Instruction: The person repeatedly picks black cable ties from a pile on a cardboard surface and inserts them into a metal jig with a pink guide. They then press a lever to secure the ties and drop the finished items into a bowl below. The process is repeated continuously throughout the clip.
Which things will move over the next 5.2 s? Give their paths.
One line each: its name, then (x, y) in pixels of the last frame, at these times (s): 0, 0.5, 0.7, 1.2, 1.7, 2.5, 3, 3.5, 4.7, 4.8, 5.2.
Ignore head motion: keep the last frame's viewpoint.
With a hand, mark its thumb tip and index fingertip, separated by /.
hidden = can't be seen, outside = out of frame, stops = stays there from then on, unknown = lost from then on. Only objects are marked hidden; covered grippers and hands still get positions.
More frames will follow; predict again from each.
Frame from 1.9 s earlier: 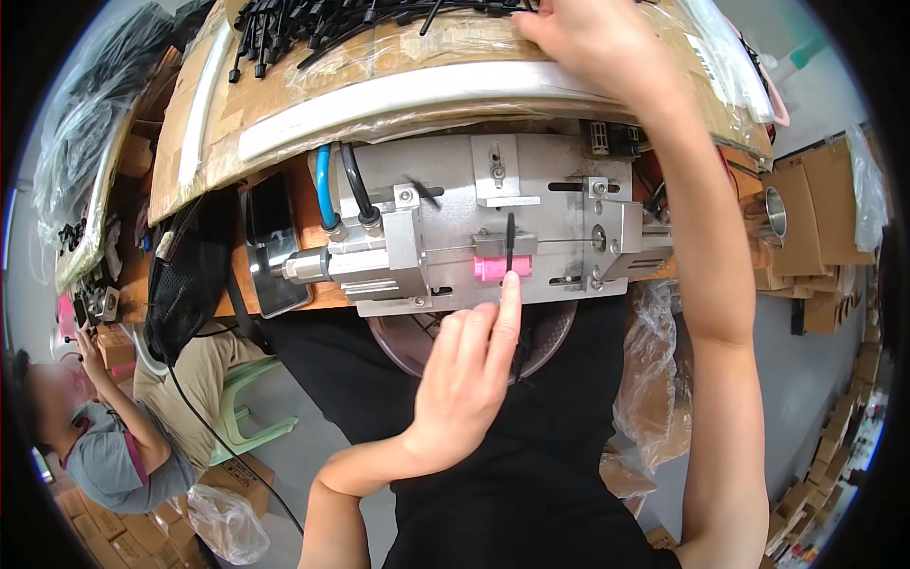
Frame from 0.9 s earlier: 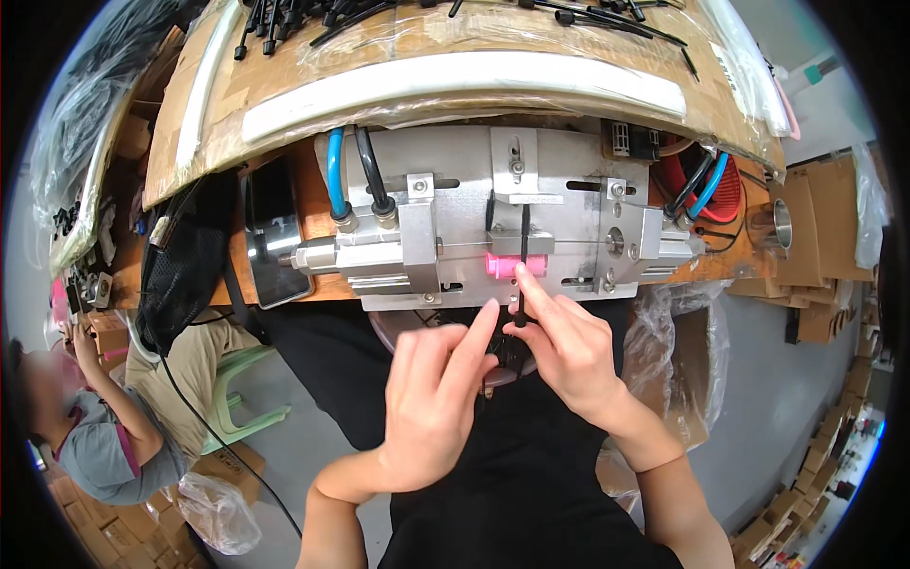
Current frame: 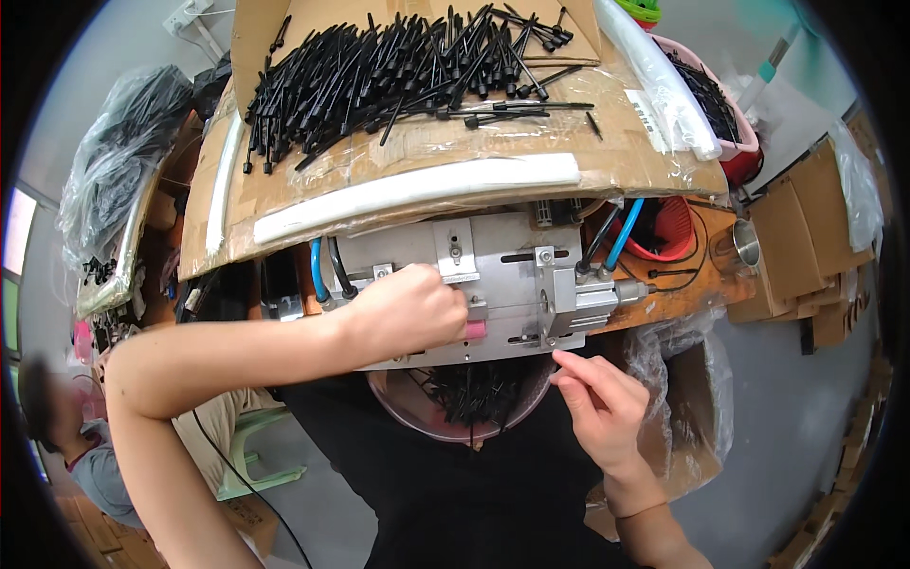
black cable tie: hidden hidden hidden (382, 77) (375, 163) (472, 320) hidden hidden hidden hidden hidden
black cable tie: hidden hidden hidden hidden hidden (594, 313) (476, 325) hidden hidden hidden hidden
black cable tie: (505, 121) (505, 121) (505, 121) (505, 121) (505, 121) (505, 121) (505, 121) (501, 131) (477, 325) (476, 326) hidden
short black tie fragment: (593, 125) (593, 125) (593, 125) (593, 125) (593, 125) (593, 125) (593, 125) (593, 125) (593, 125) (593, 125) (585, 104)
left hand: (426, 311)/(427, 301) (477, 124)/(486, 101) (457, 118)/(465, 106) (383, 109)/(377, 99) (348, 208)/(364, 157) (490, 376)/(474, 322) (440, 385)/(404, 325) (451, 135)/(463, 121) (443, 414)/(442, 353) (439, 412)/(436, 351) (338, 152)/(355, 129)
right hand: (551, 379)/(558, 348) (734, 164)/(726, 159) (728, 72)/(733, 74) (555, 42)/(552, 35) (622, 15)/outside (573, 322)/(589, 281) (473, 378)/(469, 325) (539, 115)/(533, 99) (476, 377)/(473, 328) (471, 379)/(470, 326) (589, 114)/(597, 102)

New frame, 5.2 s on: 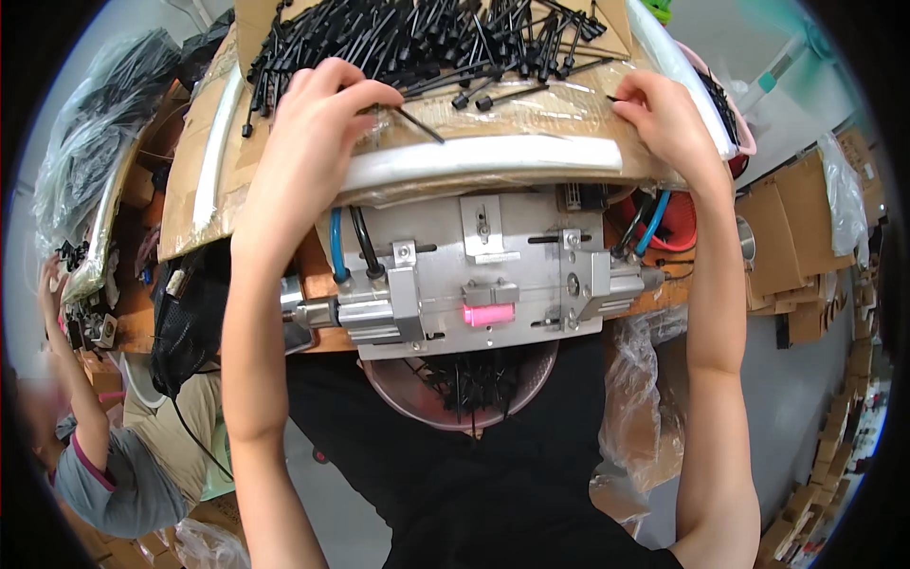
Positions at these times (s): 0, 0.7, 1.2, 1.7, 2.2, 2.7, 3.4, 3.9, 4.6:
black cable tie: hidden hidden hidden (418, 155) (493, 298) hidden hidden hidden hidden
black cable tie: hidden hidden (532, 95) (669, 39) (750, 130) (498, 315) (500, 309) hidden hidden
black cable tie: hidden hidden hidden hidden hidden (473, 129) (480, 140) (499, 301) hidden
black cable tie: hidden hidden hidden (627, 126) (627, 126) (627, 126) (627, 127) (704, 106) (494, 311)
left hand: (364, 117)/(387, 93) (435, 74)/(435, 54) (419, 69)/(419, 43) (375, 222)/(425, 145) (479, 366)/(495, 304) (421, 147)/(438, 131) (425, 204)/(477, 150) (484, 363)/(499, 303) (437, 157)/(454, 123)
right hand: (615, 108)/(623, 97) (749, 70)/(749, 58) (545, 93)/(541, 86) (707, 56)/(671, 33) (787, 200)/(764, 157) (495, 369)/(499, 319) (635, 123)/(621, 105) (715, 166)/(712, 139) (493, 367)/(492, 314)

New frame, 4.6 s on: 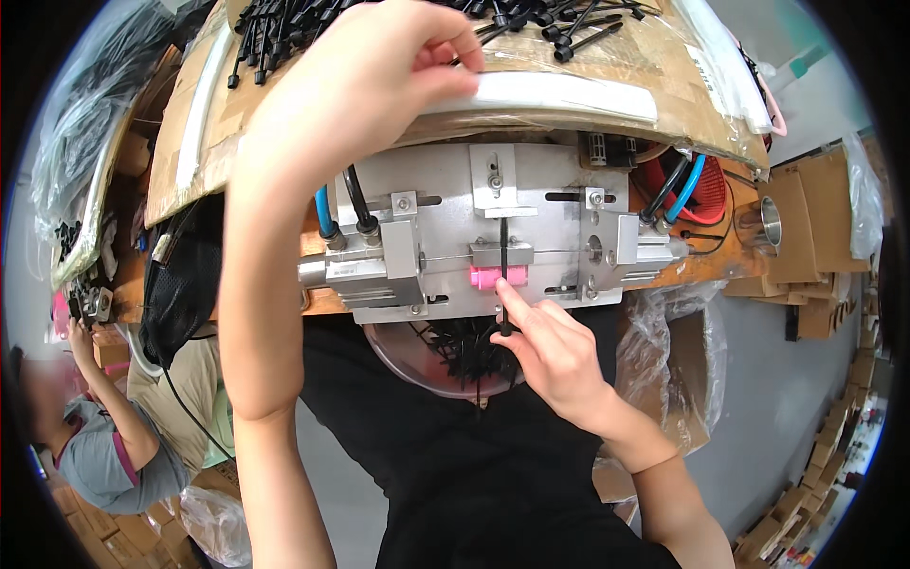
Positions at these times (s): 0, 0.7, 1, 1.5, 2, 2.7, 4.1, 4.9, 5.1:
black cable tie: (476, 43) (512, 260) (509, 309) hidden hidden hidden hidden hidden hidden
black cable tie: hidden (692, 33) (573, 296) (510, 268) hidden hidden hidden hidden hidden
black cable tie: hidden hidden hidden (481, 95) (533, 262) hidden hidden hidden hidden
black cable tie: hidden hidden hidden hidden hidden hidden (441, 102) (505, 263) hidden
black cable tie: hidden hidden hidden hidden hidden hidden hidden (568, 270) (514, 279)
left hand: (439, 95)/(460, 59) (495, 329)/(511, 265) (463, 93)/(468, 56) (460, 224)/(496, 111) (503, 328)/(535, 264) (487, 19)/(439, 20) (472, 115)/(441, 96) (484, 346)/(499, 273) (455, 363)/(469, 292)
right hand: (500, 335)/(501, 276) (694, 55)/(690, 23) (546, 333)/(562, 305) (525, 328)/(527, 259) (632, 56)/(629, 36) (747, 22)/(748, 12) (771, 34)/(772, 31) (538, 339)/(556, 291) (507, 336)/(513, 285)

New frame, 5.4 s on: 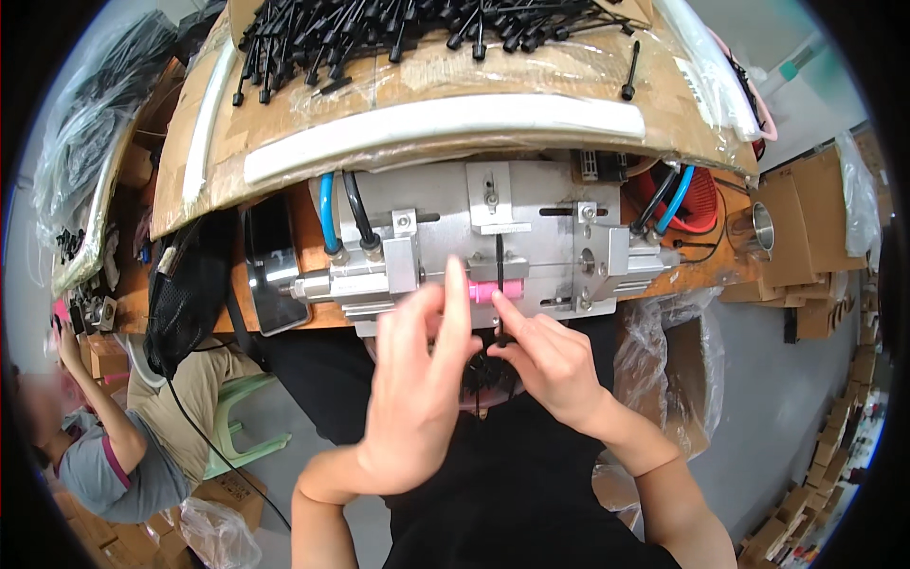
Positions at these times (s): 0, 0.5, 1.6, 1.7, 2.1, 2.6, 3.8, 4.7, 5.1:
black cable tie: (631, 70) (610, 75) (503, 288) (500, 288) (509, 283) hidden hidden hidden hidden
black cable tie: hidden hidden hidden hidden (418, 121) (500, 277) hidden hidden hidden
left hand: (452, 344)/(465, 259) (431, 96)/(448, 75) (484, 74)/(480, 62) (468, 93)/(467, 78) (413, 226)/(430, 134) (486, 350)/(505, 284) (442, 308)/(481, 222) (475, 27)/(480, 10) (377, 76)/(395, 46)
right hand: (495, 351)/(494, 291) (623, 72)/(611, 61) (499, 342)/(505, 296) (495, 342)/(500, 292) (529, 37)/(527, 17) (768, 74)/(739, 25) (515, 3)/outside (492, 345)/(498, 292) (540, 341)/(543, 293)

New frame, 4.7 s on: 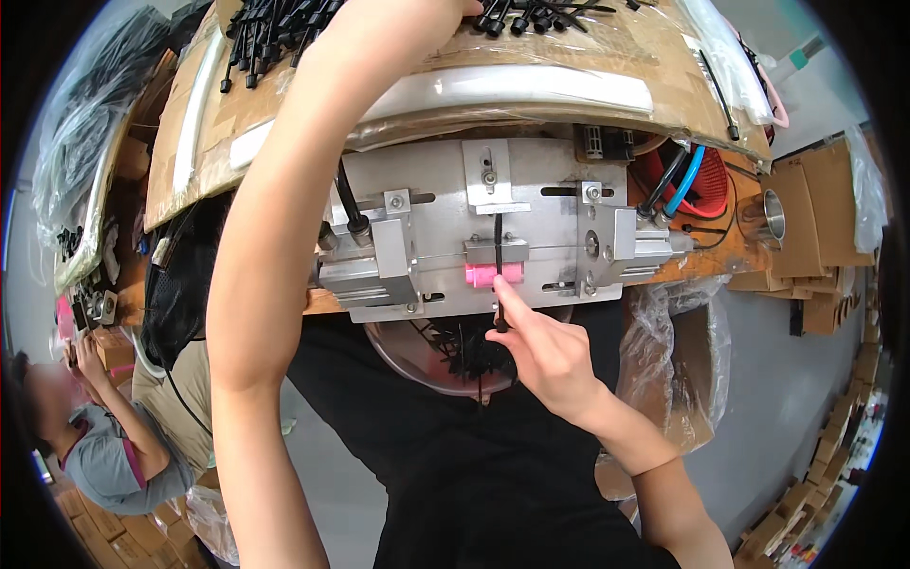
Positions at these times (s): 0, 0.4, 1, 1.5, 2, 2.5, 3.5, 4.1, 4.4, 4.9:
black cable tie: (718, 94) (718, 94) (710, 71) (668, 279) (502, 270) (506, 277) hidden hidden hidden hidden
black cable tie: hidden (398, 36) (493, 262) (505, 258) hidden hidden hidden hidden hidden hidden
black cable tie: hidden hidden hidden hidden hidden hidden (514, 265) (496, 250) hidden hidden
black cable tie: hidden hidden hidden hidden hidden hidden hidden (596, 236) (503, 270) hidden
left hand: outside (369, 52)/(387, 20) (484, 343)/(500, 278) (487, 337)/(506, 265) (460, 361)/(467, 290) (431, 234)/(449, 152) (507, 340)/(514, 276) (488, 298)/(503, 225) (446, 75)/(465, 53) (473, 329)/(486, 264)
right hand: (494, 331)/(500, 275) (544, 328)/(546, 277) (714, 97)/(707, 80) (645, 308)/(659, 258) (488, 331)/(502, 276) (517, 309)/(520, 251) outside (560, 305)/(589, 236) (498, 328)/(505, 273) (561, 17)/outside

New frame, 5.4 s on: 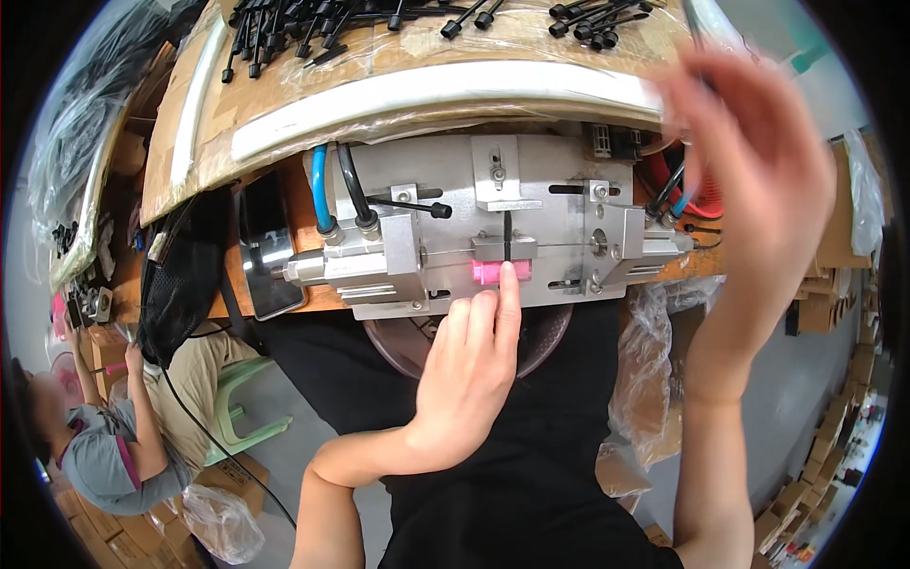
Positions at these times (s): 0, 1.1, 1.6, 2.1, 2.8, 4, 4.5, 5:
black cable tie: (409, 206) (515, 259) hidden hidden hidden hidden hidden hidden
black cable tie: hidden (488, 5) (488, 5) (493, 12) (449, 20) hidden hidden hidden
black cable tie: hidden hidden hidden hidden (495, 13) (494, 19) (498, 260) hidden
left hand: (493, 334)/(513, 263) (494, 331)/(516, 270) (509, 247)/(539, 155) (476, 45)/(478, 37) (411, 99)/(426, 66) (456, 44)/(460, 46) (488, 337)/(503, 277) (518, 167)/(556, 120)
right hand: (677, 89)/(678, 51) outside outside (559, 18)/(551, 8) unknown

